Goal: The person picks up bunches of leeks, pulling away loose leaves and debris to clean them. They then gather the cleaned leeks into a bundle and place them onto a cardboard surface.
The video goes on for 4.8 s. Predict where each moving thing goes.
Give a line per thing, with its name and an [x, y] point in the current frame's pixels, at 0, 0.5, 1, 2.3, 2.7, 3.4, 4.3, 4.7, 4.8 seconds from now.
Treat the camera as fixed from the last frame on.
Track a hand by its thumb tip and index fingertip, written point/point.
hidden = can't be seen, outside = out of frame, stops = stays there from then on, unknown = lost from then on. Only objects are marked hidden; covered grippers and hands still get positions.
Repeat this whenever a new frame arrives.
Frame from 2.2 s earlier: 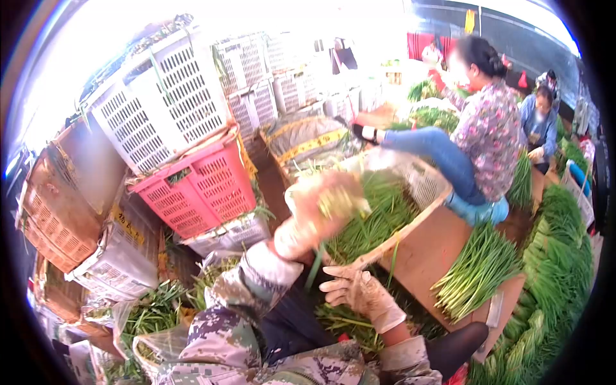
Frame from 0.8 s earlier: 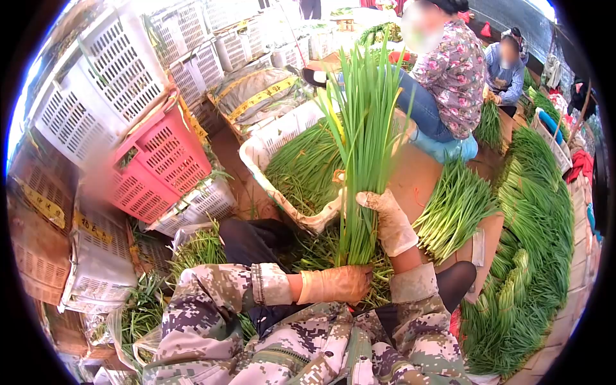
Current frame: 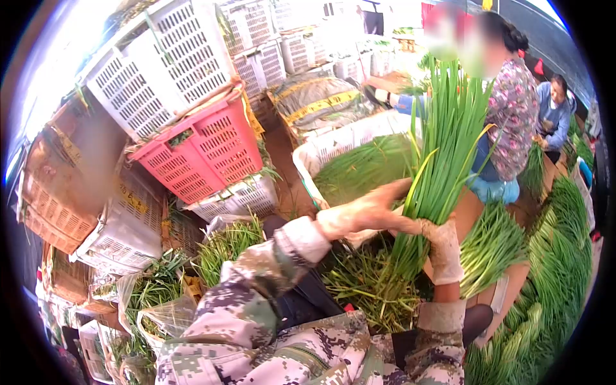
bunch of green leeks: [435, 173] [457, 158] [460, 154] [403, 148] [369, 182] [342, 188] [335, 178] stops
left hand: [417, 230]/[425, 186] [469, 182]/[468, 168] [469, 173]/[468, 160] [425, 136]/[421, 134] [385, 151]/[382, 149] [307, 137]/[312, 140] [287, 140]/[291, 143] [298, 138]/[303, 140] [300, 138]/[305, 140]
right hand: [419, 215]/[420, 203] [440, 197]/[448, 181] [450, 179]/[455, 164] [408, 225]/[417, 204] [407, 253]/[412, 232] [403, 289]/[403, 290] [380, 218]/[398, 210] [369, 200]/[388, 191] [368, 202]/[379, 197]

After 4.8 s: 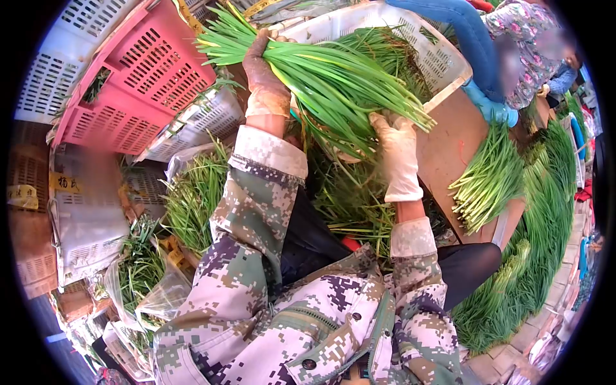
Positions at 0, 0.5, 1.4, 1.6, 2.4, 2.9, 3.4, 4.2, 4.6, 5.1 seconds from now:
bunch of green leeks: [322, 83] [322, 87] [313, 80] [315, 80] [323, 81] [318, 77] [326, 90] [332, 91] [334, 95] [333, 96]
left hand: [264, 28]/[272, 31] [289, 26]/[294, 31] [261, 36]/[267, 36] [261, 32]/[268, 32] [279, 30]/[285, 31] [293, 32]/[281, 29] [296, 35]/[288, 35] [295, 33]/[292, 35] stops
right hand: [373, 112]/[382, 103] [409, 127]/[403, 122] [383, 231]/[383, 218] [403, 183]/[404, 174] [367, 124]/[376, 121] [376, 127]/[379, 119] [400, 175]/[392, 173] [374, 163]/[381, 149] [378, 160]/[381, 153] [391, 159]/[395, 151]

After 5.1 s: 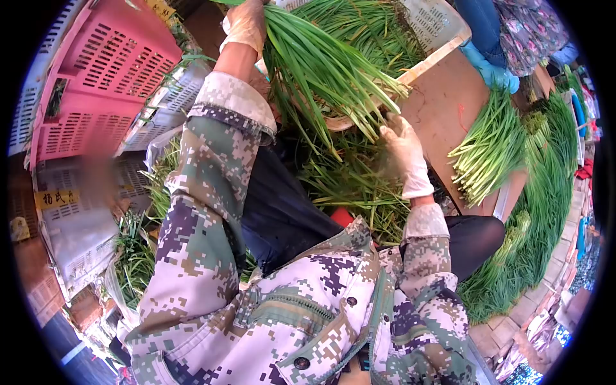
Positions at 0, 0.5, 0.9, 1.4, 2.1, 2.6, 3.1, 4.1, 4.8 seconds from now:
bunch of green leeks: [313, 58] [308, 56] [306, 49] [307, 47] [302, 57] [298, 66] [276, 67] [264, 75] [270, 78]
left hand: outside/[260, 0] outside/[263, 0] outside outside unknown
right hand: [382, 125]/[387, 116] [381, 184]/[382, 187] [402, 153]/[403, 150] [421, 140]/[419, 133] [410, 123]/[391, 109] [403, 141]/[396, 143] [395, 185]/[401, 169] [406, 207]/[405, 199] [343, 136]/[341, 125]

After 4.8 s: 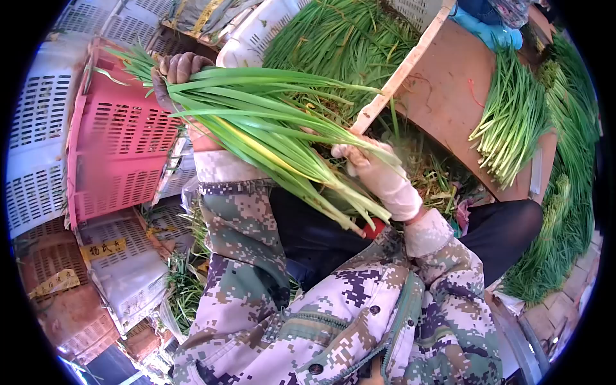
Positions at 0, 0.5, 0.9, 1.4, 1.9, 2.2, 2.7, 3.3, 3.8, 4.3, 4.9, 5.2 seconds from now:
bunch of green leeks: [260, 117] [256, 119] [257, 123] [255, 121] [240, 132] [225, 148] [223, 163] [243, 188] [251, 198] [259, 165] [241, 174] [246, 177]
left hand: [150, 69]/[160, 73] [143, 74]/[159, 78] [144, 75]/[156, 79] [151, 67]/[163, 70] [128, 79]/[141, 87] [96, 95]/[104, 106] [55, 109]/[63, 124] unknown
right hand: [347, 151]/[344, 140] [385, 141]/[388, 123] [382, 129]/[377, 131] [388, 140]/[364, 142] [409, 177]/[403, 177] [372, 165]/[373, 134] [365, 174]/[359, 169] [392, 129]/[393, 87] [392, 119]/[379, 107] [402, 127]/[397, 129] [403, 126]/[395, 118] [389, 131]/[379, 115]

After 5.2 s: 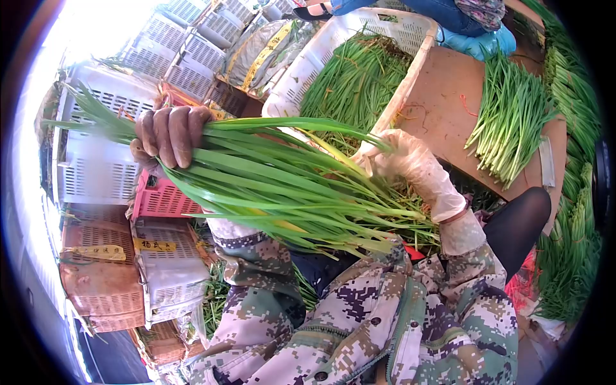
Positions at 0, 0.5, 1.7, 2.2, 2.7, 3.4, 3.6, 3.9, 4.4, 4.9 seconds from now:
bunch of green leeks: [255, 173] [258, 175] [221, 169] [233, 163] [255, 154] [282, 157] [275, 160] [283, 173] [287, 182] [294, 186]
left hand: [129, 144]/[149, 149] [129, 143]/[152, 152] [94, 148]/[107, 155] [89, 144]/[99, 152] [102, 92]/[116, 118] [134, 89]/[153, 107] [119, 97]/[133, 117] [115, 116]/[123, 133] [91, 133]/[107, 156] [98, 171]/[127, 197]
right hand: [374, 153]/[369, 143] [372, 182]/[364, 175] [396, 191]/[399, 184] [391, 149]/[389, 126] [381, 164]/[379, 156] [431, 131]/[427, 124] [400, 146]/[398, 117] [401, 172]/[381, 131] [402, 169]/[382, 145] [413, 130]/[402, 125]

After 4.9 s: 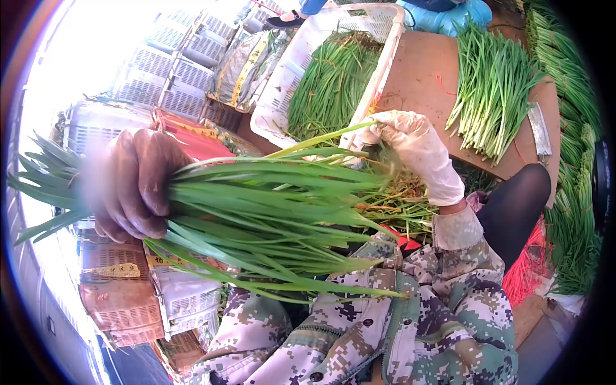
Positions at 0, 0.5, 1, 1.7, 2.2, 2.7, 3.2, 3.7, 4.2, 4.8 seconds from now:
bunch of green leeks: [236, 207] [217, 170] [232, 175] [272, 136] [286, 140] [285, 146] [269, 143] [271, 137] [293, 125] [290, 125]
left hand: [88, 217]/[111, 232] [83, 155]/[98, 169] [86, 154]/[94, 164] [177, 63]/[196, 72] [200, 61]/[222, 70] [216, 78]/[236, 86] [157, 93]/[170, 101] [165, 100]/[176, 102] [197, 85]/[203, 85] [212, 65]/[221, 67]
right hand: [376, 126]/[365, 123] [384, 153]/[386, 131] [347, 159]/[336, 143] [370, 154]/[374, 153] [382, 155]/[387, 156] [367, 140]/[358, 145] [396, 136]/[389, 134] [411, 146]/[409, 141] [393, 159]/[389, 143] [369, 147]/[373, 133]

